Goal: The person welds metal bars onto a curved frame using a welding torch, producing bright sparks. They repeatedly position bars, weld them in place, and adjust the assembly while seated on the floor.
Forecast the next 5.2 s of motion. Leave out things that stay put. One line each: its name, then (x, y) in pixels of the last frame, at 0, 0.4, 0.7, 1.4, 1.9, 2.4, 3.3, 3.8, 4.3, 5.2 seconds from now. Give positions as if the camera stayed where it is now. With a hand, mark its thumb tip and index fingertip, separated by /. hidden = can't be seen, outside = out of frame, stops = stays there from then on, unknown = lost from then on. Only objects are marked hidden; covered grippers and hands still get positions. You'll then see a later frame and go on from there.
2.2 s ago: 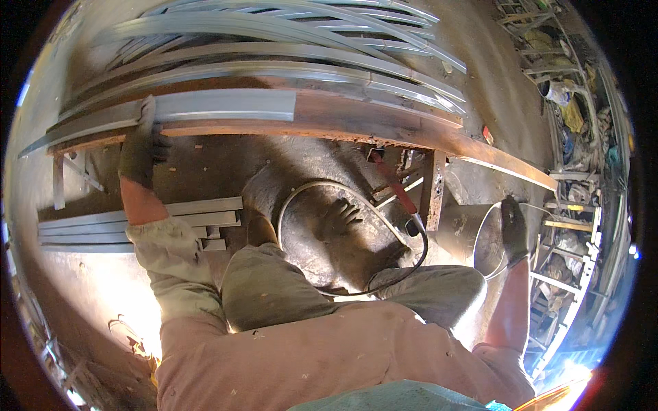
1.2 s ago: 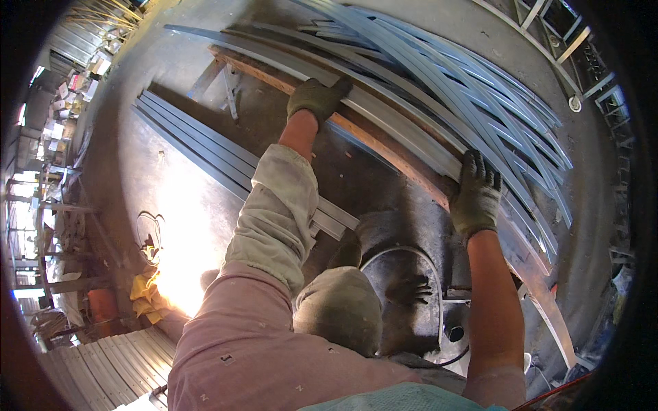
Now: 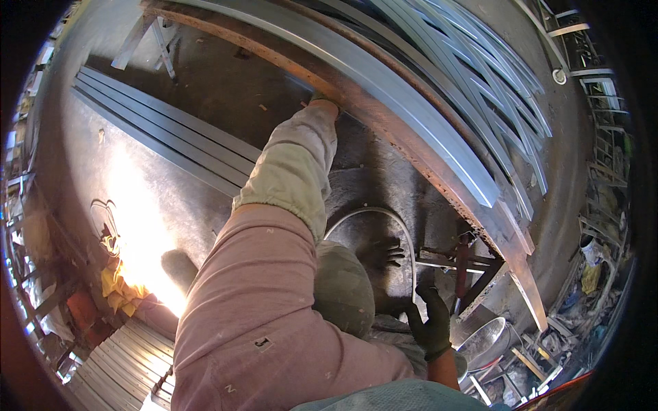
short galvanized square steel tube: hidden (319, 107) (312, 179) (428, 344) (426, 360) (426, 358) (468, 330) (429, 353) (410, 358) (425, 297)
left hand: (348, 79)/(345, 63) (327, 112)/(334, 93) (335, 206)/(337, 177) (421, 390)/(457, 369) (408, 397)/(445, 392) outside/(477, 396) (409, 350)/(440, 297) (436, 396)/(472, 358) (405, 402)/(453, 368) (402, 392)/(442, 401)
right hand: (409, 308)/(419, 290) (405, 311)/(415, 291) (390, 302)/(405, 270) outside/(502, 396) (444, 342)/(487, 314) (430, 373)/(466, 348) (468, 368)/(491, 367) outside (465, 363)/(512, 345) (424, 354)/(434, 342)

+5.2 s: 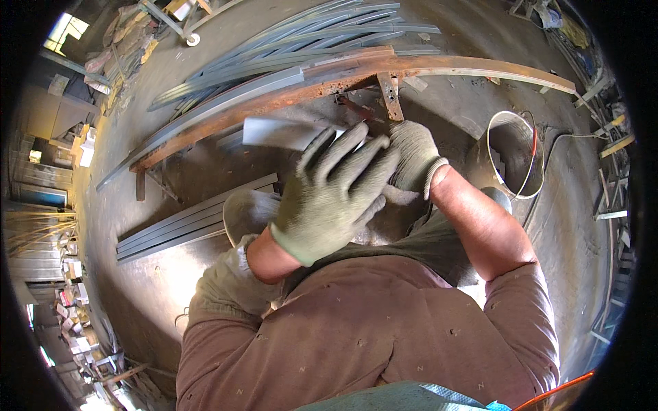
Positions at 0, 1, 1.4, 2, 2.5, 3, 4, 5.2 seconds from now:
long galvanized square steel tube: (200, 113) (200, 113) (200, 113) (233, 89) (236, 79) (231, 81) (217, 97) (194, 110)
short galvanized square steel tube: (314, 137) (393, 81) (358, 71) (349, 77) (346, 77) (342, 69) (348, 66) (348, 66)
red-handled welding torch: (360, 111) (360, 111) (360, 111) (360, 111) (360, 111) (360, 111) (371, 116) (331, 49)
left hand: (371, 201)/(384, 153) (265, 141)/(256, 134) (271, 110)/(255, 94) (287, 113)/(266, 91) (322, 108)/(309, 91) (328, 109)/(315, 90) (319, 110)/(309, 98) (334, 105)/(327, 91)
right hand: (366, 164)/(369, 152) (421, 96)/(421, 79) (387, 69)/(384, 55) (365, 78)/(360, 50) (356, 81)/(351, 51) (351, 68)/(349, 37) (398, 136)/(374, 111) (357, 58)/(354, 62)

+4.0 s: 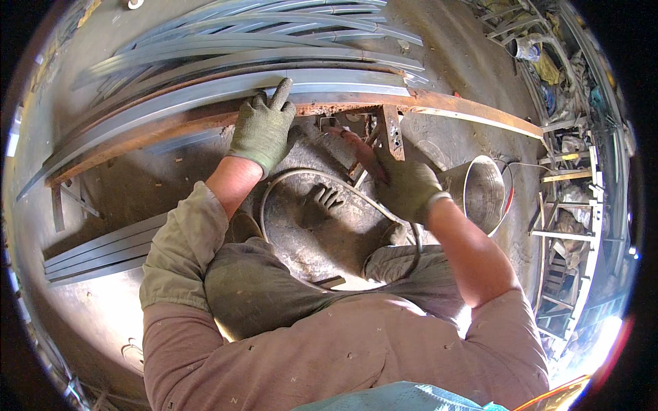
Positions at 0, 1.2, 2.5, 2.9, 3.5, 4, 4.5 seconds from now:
long galvanized square steel tube: (154, 107) (125, 119) (171, 100) stops
red-handled welding torch: (365, 156) (369, 76) (367, 82) (345, 81) stops
left hand: (290, 130)/(279, 110) (313, 127)/(304, 104) (306, 142)/(294, 117) stops
right hand: (388, 183)/(364, 146) (399, 104)/(377, 95) (389, 95)/(385, 99) (365, 100)/(359, 87) (367, 91)/(364, 92) stops

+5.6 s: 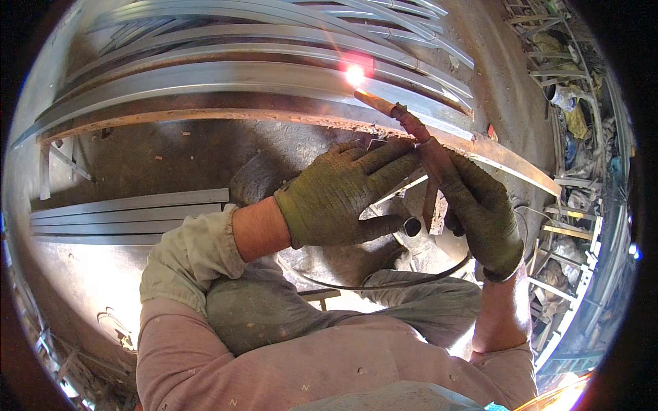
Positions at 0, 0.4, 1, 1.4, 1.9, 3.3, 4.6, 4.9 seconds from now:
red-handled welding torch: (432, 152) (428, 154) (431, 141) (432, 132) (454, 134) (397, 201) (372, 170) (372, 169)
left hand: (395, 223)/(421, 157) (394, 224)/(422, 153) (401, 221)/(423, 160) (406, 216)/(426, 154) (349, 240)/(353, 193) (397, 270)/(388, 197) (392, 235)/(374, 171) (391, 237)/(372, 178)
right hand: (441, 173)/(432, 154) (438, 174)/(429, 154) (448, 176)/(438, 150) (447, 183)/(444, 155) (466, 175)/(454, 148) (400, 224)/(398, 198) (377, 198)/(376, 173) (371, 201)/(376, 179)

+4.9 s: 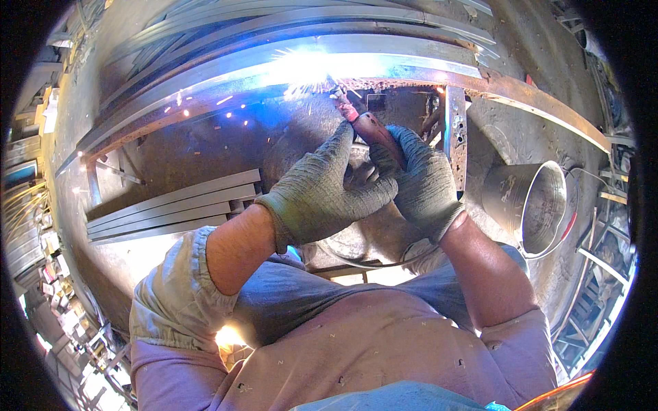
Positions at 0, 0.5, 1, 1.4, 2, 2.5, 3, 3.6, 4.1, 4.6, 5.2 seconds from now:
long galvanized square steel tube: (185, 82) (185, 82) (185, 82) (185, 82) (162, 95) (202, 89) (199, 90) (198, 83) (201, 81) (222, 69) (222, 69)
short galvanized square steel tube: (403, 52) (403, 52) (403, 52) (403, 52) (395, 55) (442, 76) (441, 78) (445, 64) (447, 63) (463, 66) (463, 66)
red-handled welding torch: (365, 124) (364, 124) (363, 124) (373, 128) (496, 85) (511, 87) (507, 89) (506, 90) (486, 98) (458, 135) (455, 131)
left hand: (389, 193)/(365, 133) (391, 193)/(365, 122) (389, 191)/(366, 131) (372, 177)/(353, 142) (244, 80)/(222, 56) (291, 69)/(276, 57) (276, 87)/(274, 51) (275, 70)/(279, 39) (280, 74)/(276, 32) (456, 184)/(445, 117) (456, 192)/(439, 111)
right hand: (374, 158)/(379, 135) (373, 157)/(380, 139) (372, 154)/(378, 135) (380, 158)/(385, 130) (502, 117)/(484, 107) (503, 132)/(502, 99) (503, 135)/(500, 105) (511, 118)/(493, 108) (491, 129)/(481, 110) (470, 157)/(461, 142) (465, 152)/(454, 140)

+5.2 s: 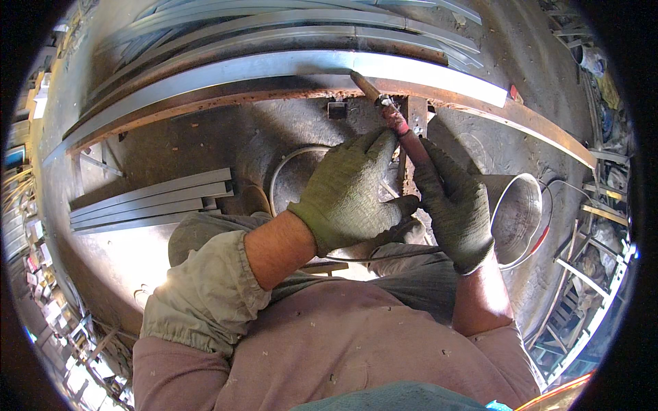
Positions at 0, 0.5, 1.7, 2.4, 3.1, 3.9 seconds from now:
right hand: (418, 164)/(410, 151) (416, 164)/(409, 145) (421, 160)/(416, 146) (421, 157)/(413, 148) (422, 156)/(414, 136) (422, 153)/(414, 138)

